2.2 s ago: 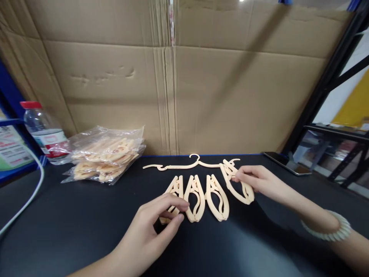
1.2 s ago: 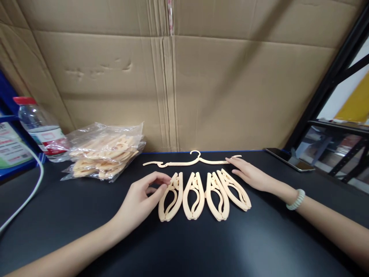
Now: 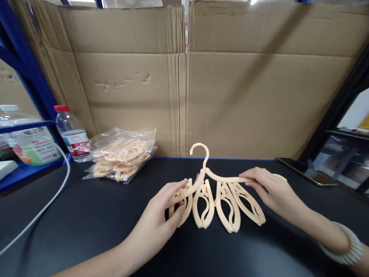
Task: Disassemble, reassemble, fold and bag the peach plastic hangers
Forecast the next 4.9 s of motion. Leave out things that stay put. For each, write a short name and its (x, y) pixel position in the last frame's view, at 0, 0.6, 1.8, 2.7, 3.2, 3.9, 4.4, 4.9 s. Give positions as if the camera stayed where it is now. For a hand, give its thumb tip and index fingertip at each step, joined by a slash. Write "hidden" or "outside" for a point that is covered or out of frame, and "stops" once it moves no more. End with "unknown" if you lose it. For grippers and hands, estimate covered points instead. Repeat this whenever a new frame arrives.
peach folding hanger: (204, 172) (204, 170) (210, 221) (210, 220) (209, 229) (185, 206) (161, 203) (161, 202)
left hand: (185, 202)/(188, 181) (183, 193)/(182, 185) (199, 209)/(195, 207) (200, 213)/(202, 209) (202, 216)/(202, 216) (185, 187)/(188, 188) (169, 185)/(168, 176) outside/(206, 220)
right hand: (248, 181)/(240, 180) (254, 179)/(243, 178) (232, 222)/(229, 219) (238, 267)/(213, 226) (237, 269)/(222, 259) (244, 230)/(227, 216) (243, 190)/(235, 191) (227, 271)/(211, 214)

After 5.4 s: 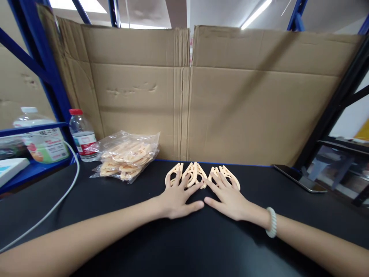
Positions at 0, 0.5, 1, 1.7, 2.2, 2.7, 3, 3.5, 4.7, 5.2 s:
peach folding hanger: (230, 178) (233, 173) (229, 171) (229, 171) (229, 171) (229, 171) (230, 172) (233, 182) (233, 236) (219, 208)
peach folding hanger: (188, 174) (191, 167) stops
peach folding hanger: (174, 175) (178, 166) stops
clear plastic bag: (126, 144) (129, 144) (185, 149) (220, 221) (205, 225) (221, 229) (220, 224) (215, 222) (212, 219) (209, 214)
left hand: (203, 204)/(202, 183) (175, 179)/(181, 170) (184, 196)/(196, 185) (209, 263)/(191, 275) unknown
right hand: (205, 200)/(204, 178) (215, 190)/(212, 183) (223, 180)/(220, 181) (257, 161)/(256, 159) (211, 234)/(204, 195) (219, 198)/(208, 181) (246, 181)/(224, 172) (252, 187)/(226, 175) (253, 270)/outside (224, 248)/(223, 251)

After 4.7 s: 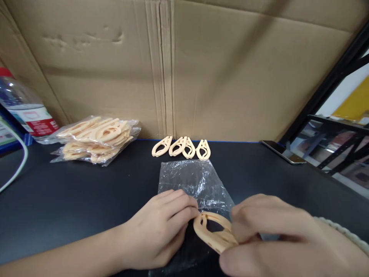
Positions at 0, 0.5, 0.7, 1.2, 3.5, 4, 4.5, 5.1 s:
peach folding hanger: (216, 232) (203, 191) (202, 187) (200, 178) (207, 181) stops
peach folding hanger: (203, 150) (203, 150) (203, 150) (203, 150) (242, 167) (212, 244) (179, 181) (172, 179)
clear plastic bag: (193, 204) (190, 199) (189, 198) (190, 200) (197, 211) (199, 211) (195, 204) (199, 208)
left hand: (186, 225)/(204, 219) (185, 226)/(208, 215) (186, 227)/(207, 215) (186, 227)/(210, 215) (187, 231)/(204, 222) (184, 226)/(206, 214) (177, 227)/(203, 210) (176, 230)/(205, 214)
right hand: (240, 265)/(233, 272) (207, 230)/(207, 231) (206, 223)/(214, 228) (205, 204)/(204, 203) (257, 168)/(245, 163) outside (190, 234)/(182, 221) (198, 166)/(193, 170)

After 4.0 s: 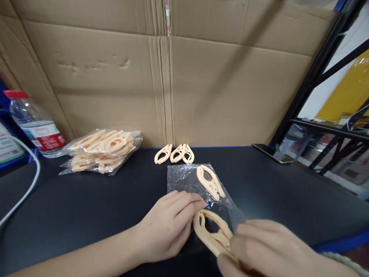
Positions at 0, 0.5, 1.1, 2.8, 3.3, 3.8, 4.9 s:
peach folding hanger: (214, 233) (181, 184) (176, 181) stops
peach folding hanger: (187, 154) (187, 154) (187, 154) (251, 193) (205, 185) (198, 182) (192, 179)
clear plastic bag: (202, 205) (198, 200) (201, 203) (199, 203) (195, 200) (194, 202) (200, 204)
left hand: (190, 220)/(208, 207) (184, 221)/(205, 204) (183, 224)/(207, 207) (185, 220)/(206, 208) (184, 218)/(205, 201) (185, 220)/(204, 209) (187, 225)/(203, 216)
right hand: (222, 254)/(216, 265) (195, 228)/(188, 218) (198, 167)/(195, 171) (266, 183)/(264, 177) (211, 220)/(208, 219) (206, 203)/(213, 211) (186, 153)/(176, 153)

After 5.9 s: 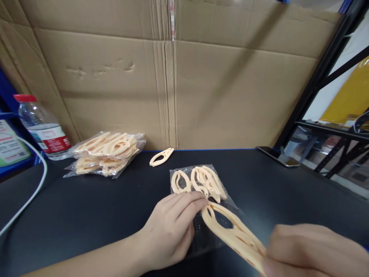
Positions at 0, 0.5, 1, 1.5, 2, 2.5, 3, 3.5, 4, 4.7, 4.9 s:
peach folding hanger: (214, 182) (214, 182) (214, 182) (214, 182) (214, 182) (214, 182) (211, 179) (211, 179) (213, 188) stops
peach folding hanger: (234, 233) (182, 184) (180, 184) (180, 184) (180, 184) (180, 184) (178, 181) (180, 188) (179, 196) stops
peach folding hanger: (161, 157) (161, 157) (161, 157) (159, 158) (197, 154) (198, 168) (199, 183) (198, 183) (198, 192) stops
clear plastic bag: (202, 205) (198, 198) (207, 205) (208, 206) (207, 205) (202, 202) (205, 201) (198, 202) (196, 195) stops
left hand: (187, 220)/(210, 204) (188, 221)/(210, 203) (191, 223)/(210, 212) (191, 228)/(208, 217) (190, 223)/(207, 216) (187, 214)/(208, 201) (187, 212)/(204, 211) (168, 231)/(179, 233) (169, 213)/(163, 227) (165, 206)/(162, 219) (166, 207)/(172, 217)
right hand: (262, 260)/(255, 275) (203, 221)/(195, 218) (201, 156)/(190, 158) (172, 156)/(159, 155) (211, 152)/(204, 151) unknown

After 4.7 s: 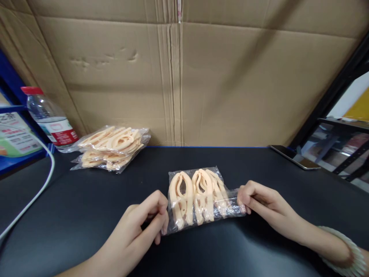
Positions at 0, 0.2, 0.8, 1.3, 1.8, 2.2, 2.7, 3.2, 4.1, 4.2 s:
peach folding hanger: (219, 192) (217, 190) (217, 190) (217, 190) (217, 190) (220, 188) (219, 190) (228, 198) (262, 174) (263, 174)
peach folding hanger: (181, 199) (181, 196) (181, 196) (181, 196) (181, 196) (185, 194) (184, 192) (188, 200) (230, 173) (232, 174)
peach folding hanger: (202, 196) (201, 194) (201, 194) (201, 194) (201, 194) (205, 192) (204, 190) (210, 197) (246, 172) (247, 173)
clear plastic bag: (200, 200) (199, 198) (199, 198) (200, 197) (199, 196) (202, 195) (201, 192) (205, 198) (245, 174) (246, 174)
left hand: (167, 208)/(163, 223) (168, 210)/(174, 220) (166, 211)/(177, 205) (168, 214)/(179, 208) (160, 223)/(183, 213) (172, 231)/(184, 218) (172, 223)/(183, 220) (173, 232)/(184, 238) (224, 155)/(219, 150) (222, 156)/(218, 151)
right hand: (243, 195)/(243, 207) (236, 201)/(224, 202) (235, 202)/(218, 195) (234, 201)/(222, 196) (239, 220)/(218, 196) (239, 216)/(221, 196) (246, 216)/(228, 207) (253, 215)/(247, 222) (253, 149)/(252, 146) (254, 150)/(253, 146)

